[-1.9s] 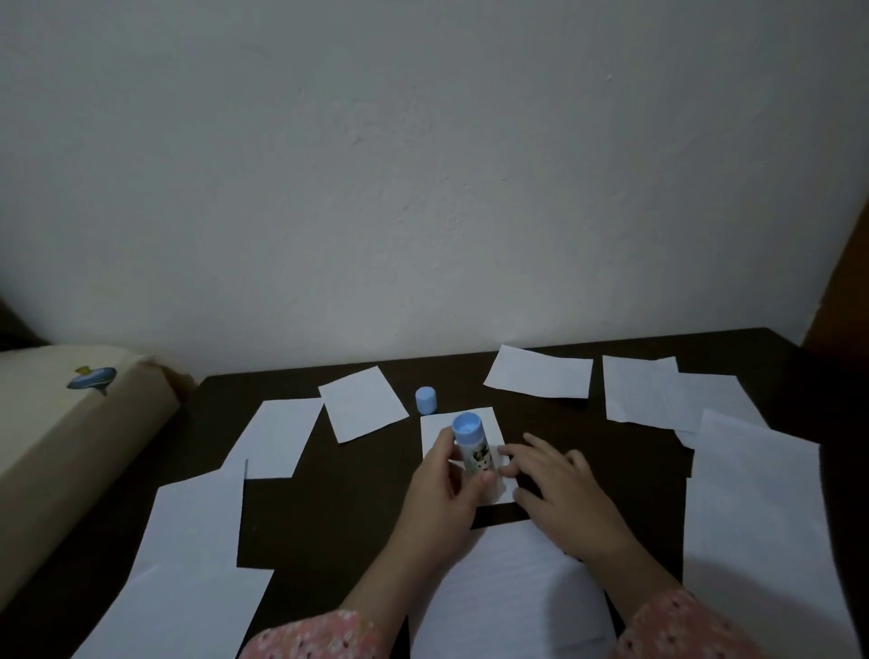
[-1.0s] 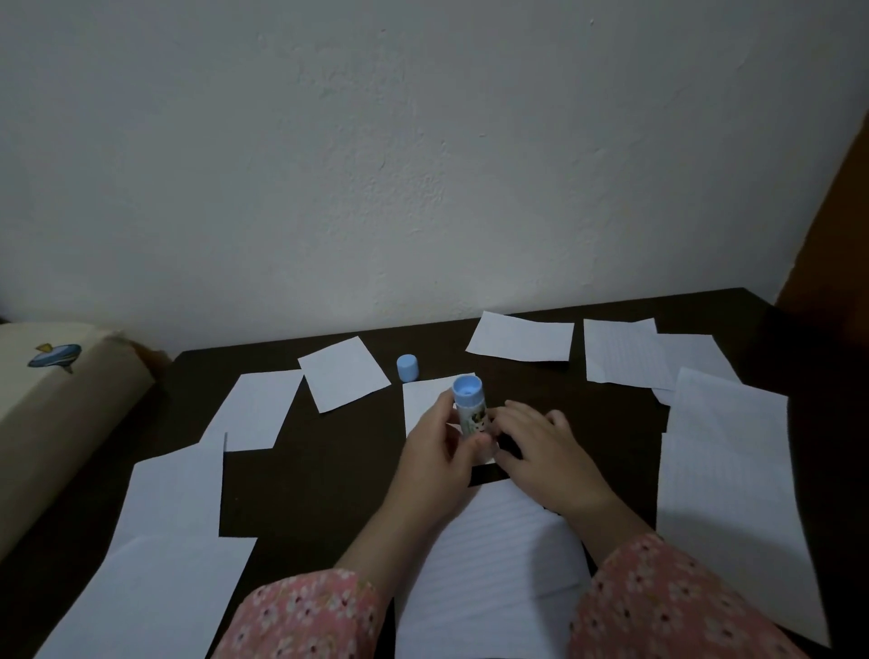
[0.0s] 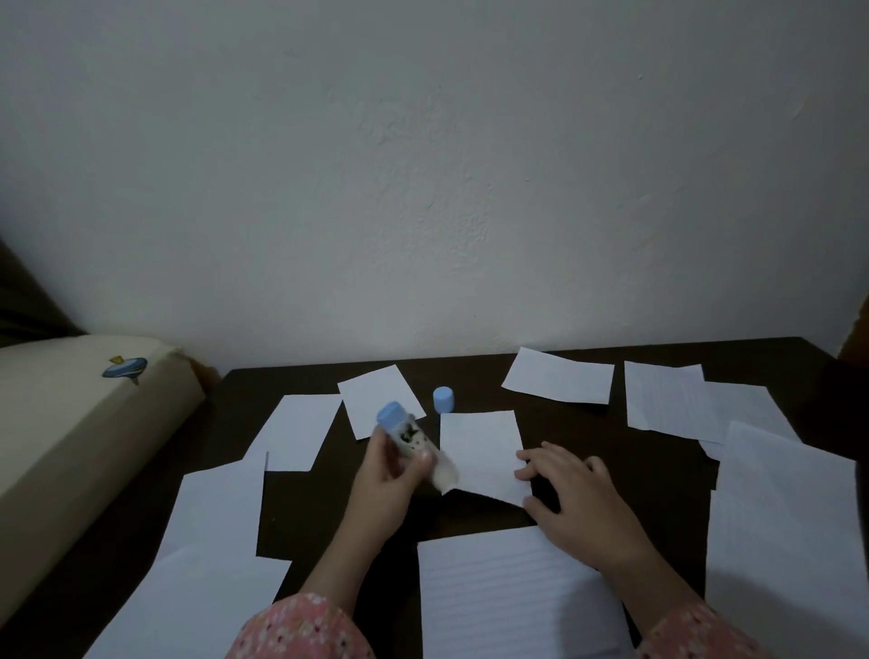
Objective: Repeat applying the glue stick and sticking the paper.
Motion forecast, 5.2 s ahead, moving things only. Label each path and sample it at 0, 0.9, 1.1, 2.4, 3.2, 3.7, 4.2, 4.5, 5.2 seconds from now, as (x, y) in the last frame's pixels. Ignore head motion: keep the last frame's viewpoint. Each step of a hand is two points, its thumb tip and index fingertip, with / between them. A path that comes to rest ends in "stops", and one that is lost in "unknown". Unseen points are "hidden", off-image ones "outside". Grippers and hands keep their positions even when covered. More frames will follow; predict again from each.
glue stick with blue base: (415, 446) (480, 393) (497, 392) (400, 387) (380, 419) (385, 427) stops
small white paper piece: (482, 455) (497, 470) (505, 471) (504, 460) (479, 466) (479, 468) (529, 455) (580, 467) (588, 482)
left hand: (431, 451)/(416, 414) (496, 397)/(480, 369) (515, 398)/(502, 369) (406, 379)/(396, 378) (398, 440)/(372, 412) (396, 431)/(364, 407) (515, 476)/(497, 451) (525, 479)/(520, 455) (518, 486)/(495, 441)
right hand: (520, 489)/(510, 467) (512, 475)/(517, 443) (510, 476)/(524, 430) (512, 472)/(525, 428) (513, 477)/(532, 444) (513, 476)/(537, 436) (583, 423)/(579, 415) (687, 502)/(694, 457) (711, 505)/(723, 457)

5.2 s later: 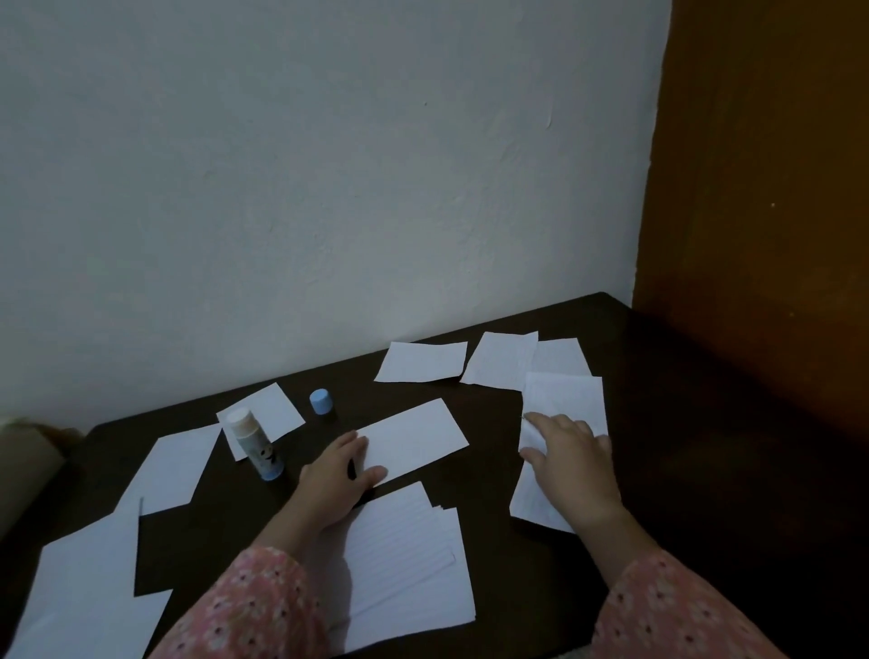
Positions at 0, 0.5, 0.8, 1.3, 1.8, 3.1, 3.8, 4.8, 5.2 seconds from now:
small white paper piece: (405, 440) (370, 447) (290, 440) (290, 440) hidden hidden hidden hidden hidden
lined white paper piece: (559, 476) (482, 448) (406, 447) (380, 430) (392, 441) (392, 453) (400, 450) stops
left hand: (385, 462)/(366, 429) (372, 439)/(369, 426) (401, 452)/(390, 435) (345, 437)/(335, 433) (347, 449)/(348, 441) (380, 448)/(364, 418) (380, 472)/(359, 424) (284, 452)/(257, 442) (272, 460)/(251, 450)
right hand: (522, 435)/(529, 397) (453, 394)/(465, 364) (407, 387)/(431, 362) (416, 411)/(421, 379) (431, 416)/(429, 402) (390, 444)/(401, 406) (410, 458)/(427, 406) (399, 449)/(429, 396) (404, 443)/(418, 392)

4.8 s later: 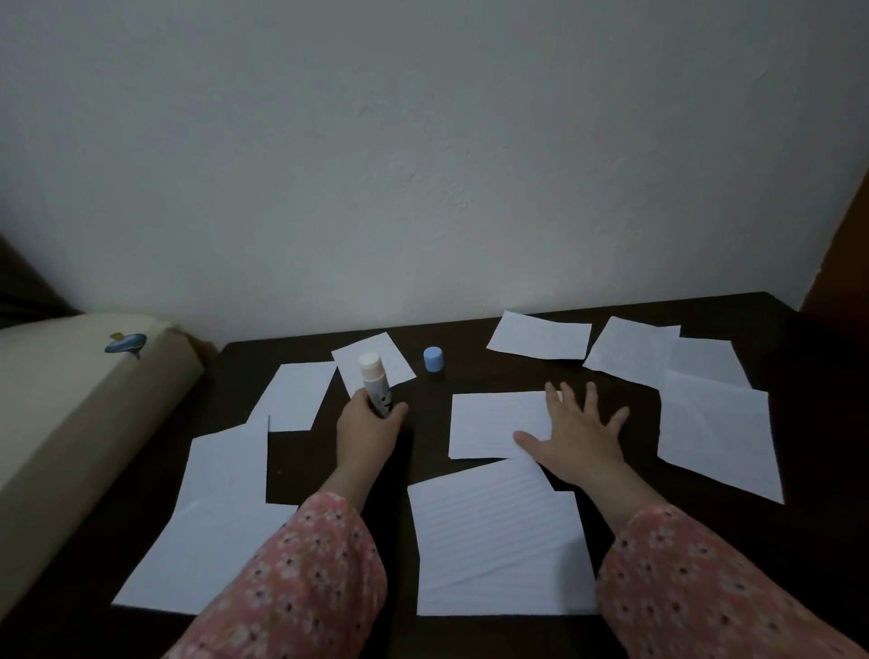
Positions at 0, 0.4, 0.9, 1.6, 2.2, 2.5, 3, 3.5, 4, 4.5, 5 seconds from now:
glue stick with blue base: (377, 387) (366, 397) (356, 402) (354, 402) (343, 387) (349, 378) (387, 375) (422, 387) (440, 392) (468, 393) (472, 391)
lined white paper piece: (506, 424) (503, 421) (485, 427) (491, 502) stops
small white paper piece: (373, 363) (373, 363) (373, 363) (373, 363) (377, 371) (411, 389) (452, 401) (455, 405) (452, 408) (444, 407) (444, 406)
left hand: (401, 403)/(375, 388) (391, 408)/(370, 394) (384, 412)/(365, 401) (381, 409)/(364, 398) (365, 390)/(350, 385) (370, 382)/(354, 377) (394, 378)/(384, 372) (426, 382)/(421, 381) (451, 396)/(421, 363) (476, 402)/(469, 366) (479, 401)/(482, 366)
right hand: (515, 424)/(550, 376) (521, 419)/(540, 369) (519, 395)/(514, 359) (458, 415)/(456, 387) (390, 408)/(389, 375) (434, 418)/(427, 398) (480, 431)/(491, 406) (484, 427)/(486, 400) (488, 426)/(481, 398) stops

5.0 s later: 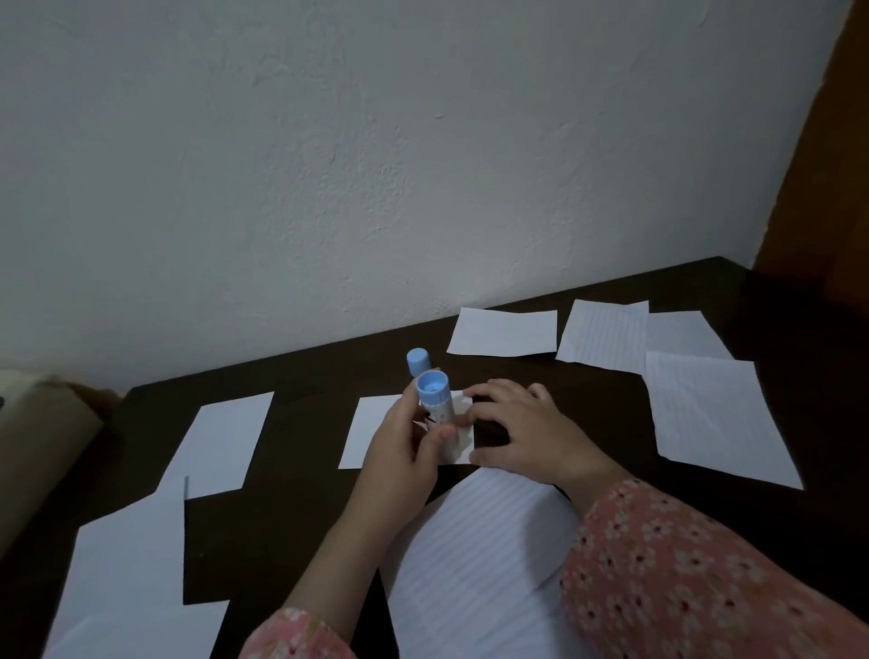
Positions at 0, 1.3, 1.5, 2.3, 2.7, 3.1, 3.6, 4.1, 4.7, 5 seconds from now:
glue stick with blue base: (439, 412) (384, 405) (350, 403) (291, 393) (413, 367) (440, 360) (388, 359) (296, 372) (321, 420) (349, 415)
small white paper piece: (407, 429) (414, 424) (411, 424) (406, 428) (409, 427) (413, 426) (416, 424) (409, 421) (422, 420) (418, 419)
left hand: (448, 422)/(446, 379) (391, 416)/(372, 361) (361, 413)/(337, 364) (311, 392)/(260, 383) (432, 388)/(402, 346) (448, 380)/(431, 330) (399, 381)/(384, 335) (321, 374)/(256, 367) (342, 420)/(289, 401) (371, 416)/(329, 392)
right hand: (466, 449)/(452, 417) (456, 450)/(452, 417) (455, 450)/(451, 417) (455, 447)/(450, 395) (454, 447)/(452, 399) (455, 447)/(452, 402) (456, 447)/(454, 399) (454, 443)/(452, 394) (462, 427)/(466, 406) (470, 417)/(461, 395)

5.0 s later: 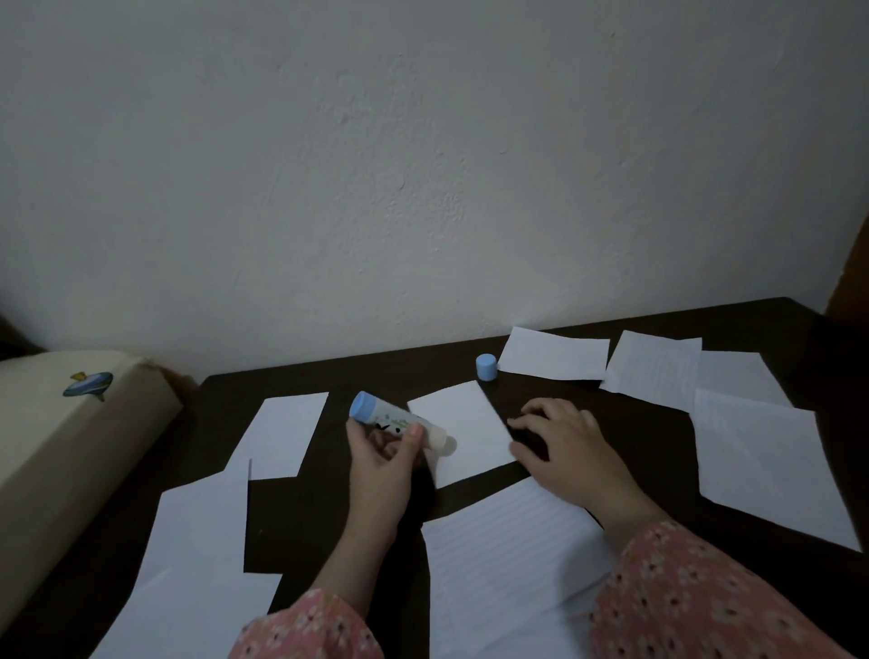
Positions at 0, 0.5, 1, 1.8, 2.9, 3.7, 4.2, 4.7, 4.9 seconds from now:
glue stick with blue base: (399, 421) (457, 428) (479, 427) (404, 428) (445, 384) (462, 366) (486, 382) stops
small white paper piece: (462, 432) (448, 439) (449, 435) (451, 436) (465, 439) (445, 438) (464, 463) stops
left hand: (419, 424)/(383, 399) (475, 442)/(442, 395) (488, 445)/(472, 390) (421, 447)/(394, 392) (467, 398)/(440, 362) (475, 384)/(466, 347) (500, 400)/(494, 365) (501, 402)/(503, 366) (501, 401)/(504, 361)
right hand: (510, 437)/(503, 414) (504, 446)/(483, 423) (502, 453)/(487, 435) (503, 452)/(485, 432) (495, 442)/(505, 405) (499, 444)/(506, 408) (497, 439)/(505, 394) (495, 442)/(500, 404) (494, 443)/(501, 405)

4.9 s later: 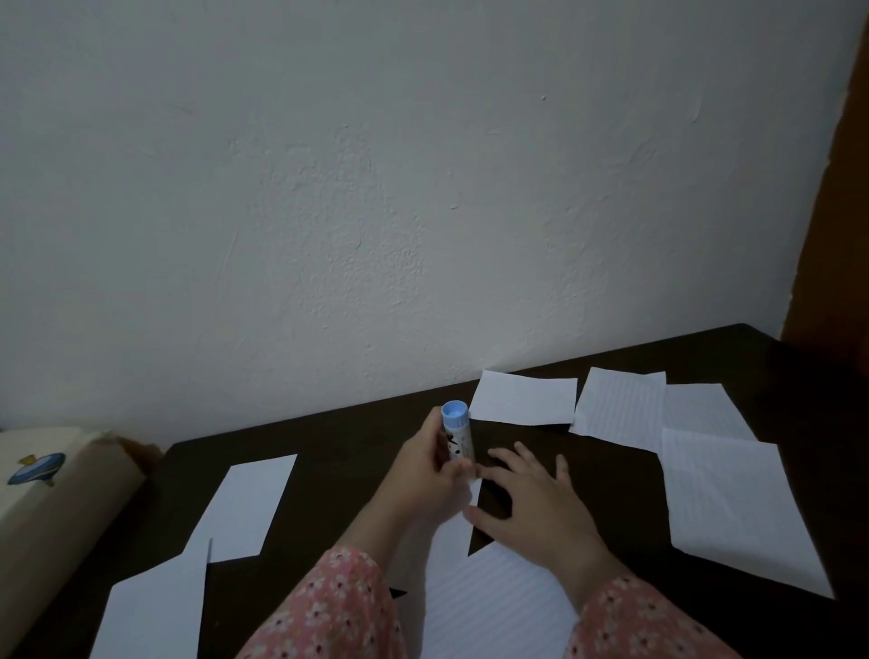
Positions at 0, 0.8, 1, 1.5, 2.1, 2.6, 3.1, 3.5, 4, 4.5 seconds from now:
glue stick with blue base: (459, 435) (407, 436) (389, 439) (333, 465) (348, 476) (343, 478) stops
small white paper piece: (434, 527) (426, 525) (426, 524) (426, 523) (448, 493) (447, 491) (482, 489) (492, 487) (477, 488) (476, 490)
creased white paper piece: (736, 505) (736, 505) (736, 505) (736, 505) (736, 505) (736, 505) (736, 505) (743, 509) (709, 507) (694, 500)
left hand: (467, 456)/(466, 415) (418, 459)/(400, 407) (403, 453)/(380, 412) (320, 484)/(320, 471) (361, 503)/(331, 470) (367, 500)/(344, 483) (461, 516)/(456, 495) (470, 517)/(451, 482) (449, 514)/(434, 479) (449, 515)/(434, 480)
right hand: (463, 502)/(470, 458) (466, 501)/(474, 455) (465, 501)/(474, 454) (465, 499)/(472, 454) (482, 482)/(504, 450) (489, 482)/(504, 461) (585, 463)/(584, 451) (674, 505)/(710, 466) (676, 510)/(684, 470) (671, 490)/(668, 450)

